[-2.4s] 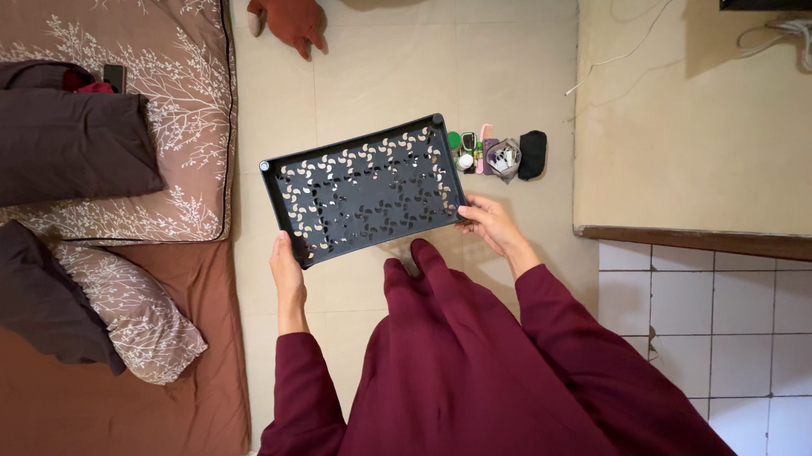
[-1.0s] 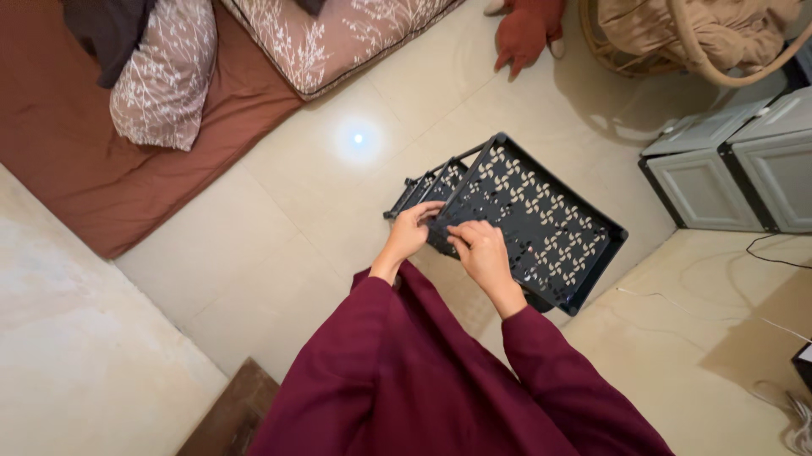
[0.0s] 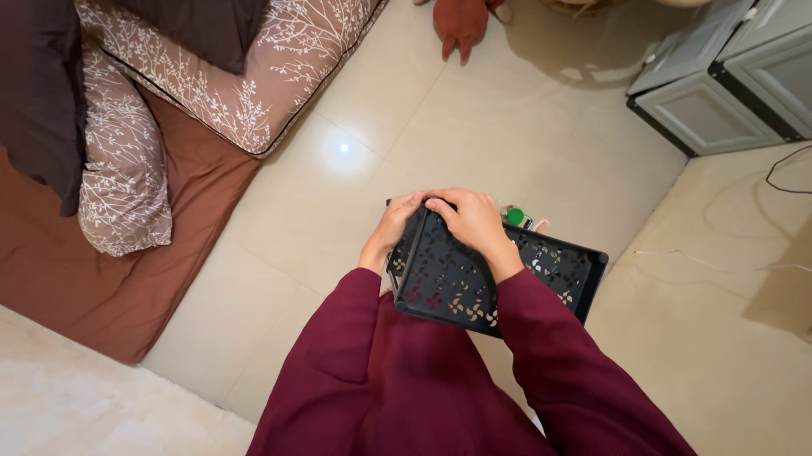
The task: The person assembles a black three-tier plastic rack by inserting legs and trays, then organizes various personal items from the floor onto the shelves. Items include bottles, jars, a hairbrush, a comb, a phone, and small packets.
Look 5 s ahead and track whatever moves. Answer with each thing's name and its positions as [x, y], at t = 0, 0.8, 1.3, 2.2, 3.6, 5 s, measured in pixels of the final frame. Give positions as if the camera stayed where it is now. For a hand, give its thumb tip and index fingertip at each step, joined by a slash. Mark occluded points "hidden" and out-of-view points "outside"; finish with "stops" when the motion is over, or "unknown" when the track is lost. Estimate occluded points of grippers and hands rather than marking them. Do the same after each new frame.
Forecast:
black plastic tiered rack: [495, 272] [469, 257] [461, 246] [416, 190] [406, 175] [406, 175]
white bottle with green base: [516, 245] [516, 245] [516, 245] [516, 245] [516, 245] [539, 249]
left hand: [420, 196]/[435, 196] [452, 248]/[426, 197] [423, 237]/[411, 194] [383, 272]/[374, 254] [413, 340]/[411, 322] [441, 256]/[445, 248]
right hand: [431, 203]/[430, 195] [553, 292]/[604, 274] [572, 311]/[606, 288] [521, 217]/[511, 219] [580, 338]/[557, 325] [527, 245]/[542, 244]

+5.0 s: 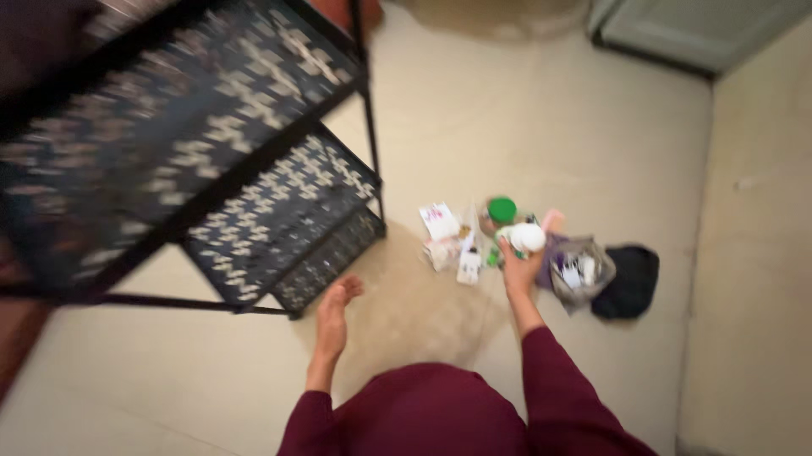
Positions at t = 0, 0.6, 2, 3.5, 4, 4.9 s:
white bottle with green base: [523, 238] [251, 114] outside stops
clear jar with green lid: [497, 215] [497, 215] [497, 215] outside outside hidden
left hand: [338, 288]/[354, 277] outside/[22, 279] [323, 266]/[342, 227] [305, 166]/[313, 126] [290, 174]/[257, 125] [397, 224]/[409, 208]
right hand: [502, 240]/[525, 231] [244, 159]/[247, 87] [523, 170]/[514, 147] outside outside [578, 68]/[576, 40]

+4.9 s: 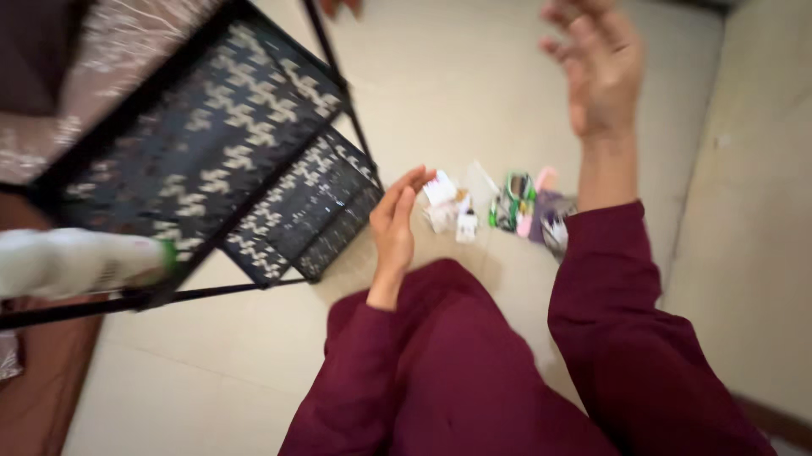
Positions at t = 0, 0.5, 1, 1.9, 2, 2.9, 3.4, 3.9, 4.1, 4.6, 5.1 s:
green hand mirror: [516, 193] [516, 193] [518, 178] outside outside outside outside stops
white packet with pink print: [439, 189] [439, 189] [439, 189] [439, 189] [439, 189] [439, 189] [439, 189] [439, 189] [439, 189] [426, 210] [425, 197]
left hand: [409, 193]/[418, 175] [431, 230]/[437, 228] [422, 229]/[427, 229] [368, 215]/[378, 190] [293, 270]/[313, 231] outside outside [414, 210]/[423, 200] [415, 217]/[415, 213] [412, 220]/[408, 217] [413, 210]/[408, 203]
right hand: [579, 25]/outside [516, 217]/[520, 212] [501, 217]/[512, 215] outside outside outside unknown

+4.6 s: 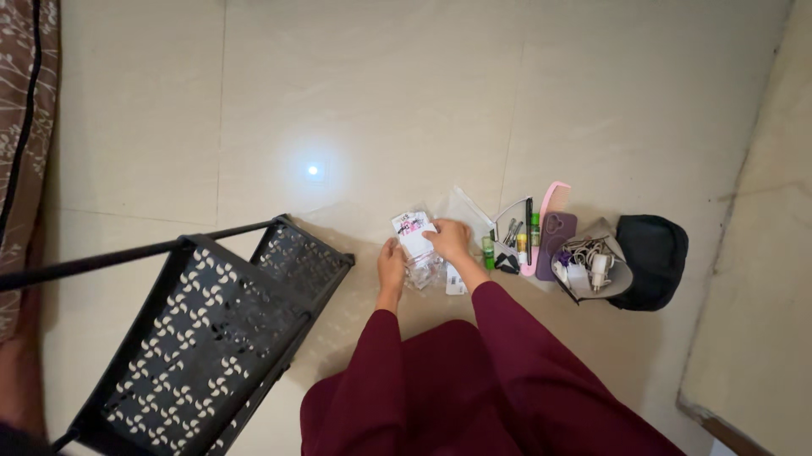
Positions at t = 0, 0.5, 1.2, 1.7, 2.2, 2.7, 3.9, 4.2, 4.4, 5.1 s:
white packet with pink print: [414, 236] [404, 267] outside outside stops
clear crinkled plastic packet: [425, 274] [425, 274] [425, 274] [425, 274] [425, 274] [427, 272] hidden outside outside outside
left hand: [400, 245]/[395, 237] [392, 278]/[385, 263] outside outside [386, 349]/[384, 319] [415, 280]/[397, 268] outside outside outside [389, 363]/[397, 325]
right hand: [425, 233]/[431, 223] [423, 263]/[423, 243] outside outside [454, 250]/[446, 232] [441, 277]/[446, 251] outside outside outside [502, 256]/[496, 239]

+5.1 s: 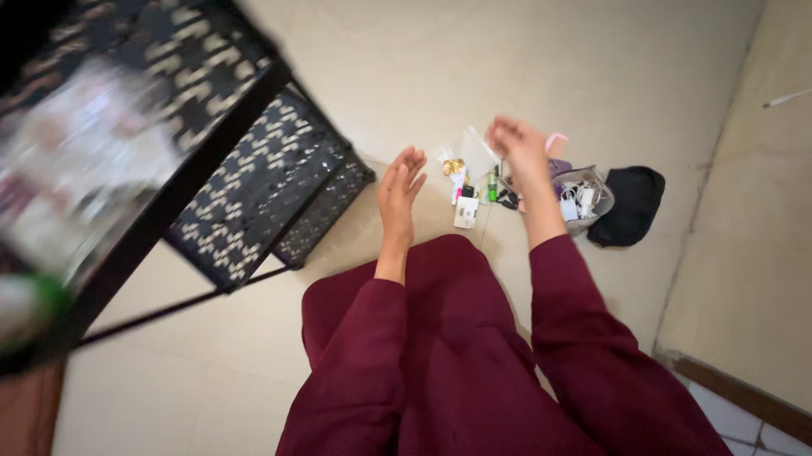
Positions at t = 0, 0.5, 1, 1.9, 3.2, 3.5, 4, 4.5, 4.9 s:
small white card packet: [466, 213] [459, 229] [461, 204] [39, 14] hidden hidden hidden hidden [125, 32]
small white tube with pink cap: [457, 185] [457, 185] [457, 185] [457, 185] [457, 185] [441, 193] [412, 195] [400, 206] [408, 171]
gold hair clip: [453, 166] [453, 166] [453, 166] [453, 166] [453, 166] [453, 166] [453, 166] [436, 157] [454, 145]
left hand: [402, 165]/[410, 148] [439, 219]/[439, 221] [441, 204]/[443, 200] [53, 175]/[19, 119] [429, 196]/[431, 191] [435, 208]/[433, 199] [414, 202]/[415, 204] [403, 208]/[403, 207] [409, 170]/[412, 166]
right hand: [499, 129]/[495, 118] [457, 231]/[469, 229] [464, 208]/[466, 203] outside [451, 195]/[457, 196] [435, 203]/[440, 204] [441, 194]/[449, 177] [441, 171]/[437, 160] [449, 154]/[452, 149]

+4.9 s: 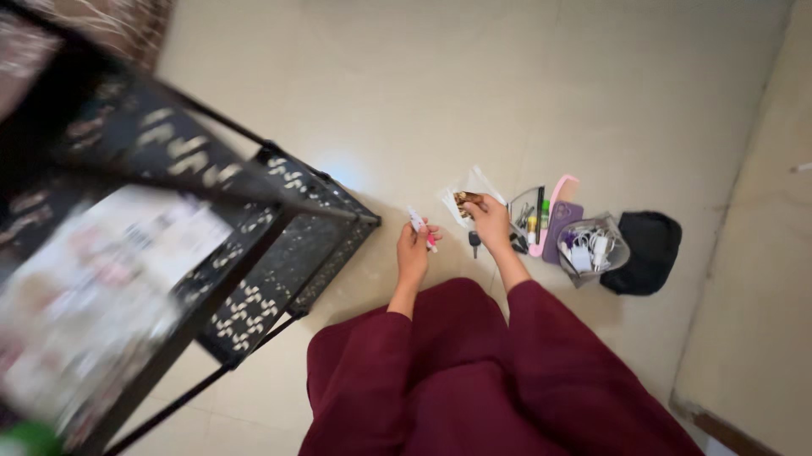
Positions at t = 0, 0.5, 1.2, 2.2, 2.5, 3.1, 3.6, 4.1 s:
small white tube with pink cap: [421, 228] outside [93, 122] hidden hidden [147, 153] stops
gold hair clip: [468, 203] [278, 121] [164, 56] hidden hidden [183, 183] stops
black key with keychain: [475, 241] [475, 241] [475, 241] [475, 241] [492, 246] [481, 243] [279, 312] [228, 283]
left hand: [423, 227]/[426, 221] [151, 268]/[149, 213] [98, 77]/[64, 47] [462, 265]/[464, 257] [474, 272]/[473, 247] [474, 249]/[467, 239] [286, 283]/[269, 266] [249, 262]/[217, 268]
right hand: [465, 206]/[467, 200] [295, 128]/[299, 52] [161, 58]/[121, 3] [502, 265]/[505, 254] [486, 261]/[491, 247] [484, 255]/[489, 244] [341, 262]/[341, 259] [253, 256]/[261, 247]

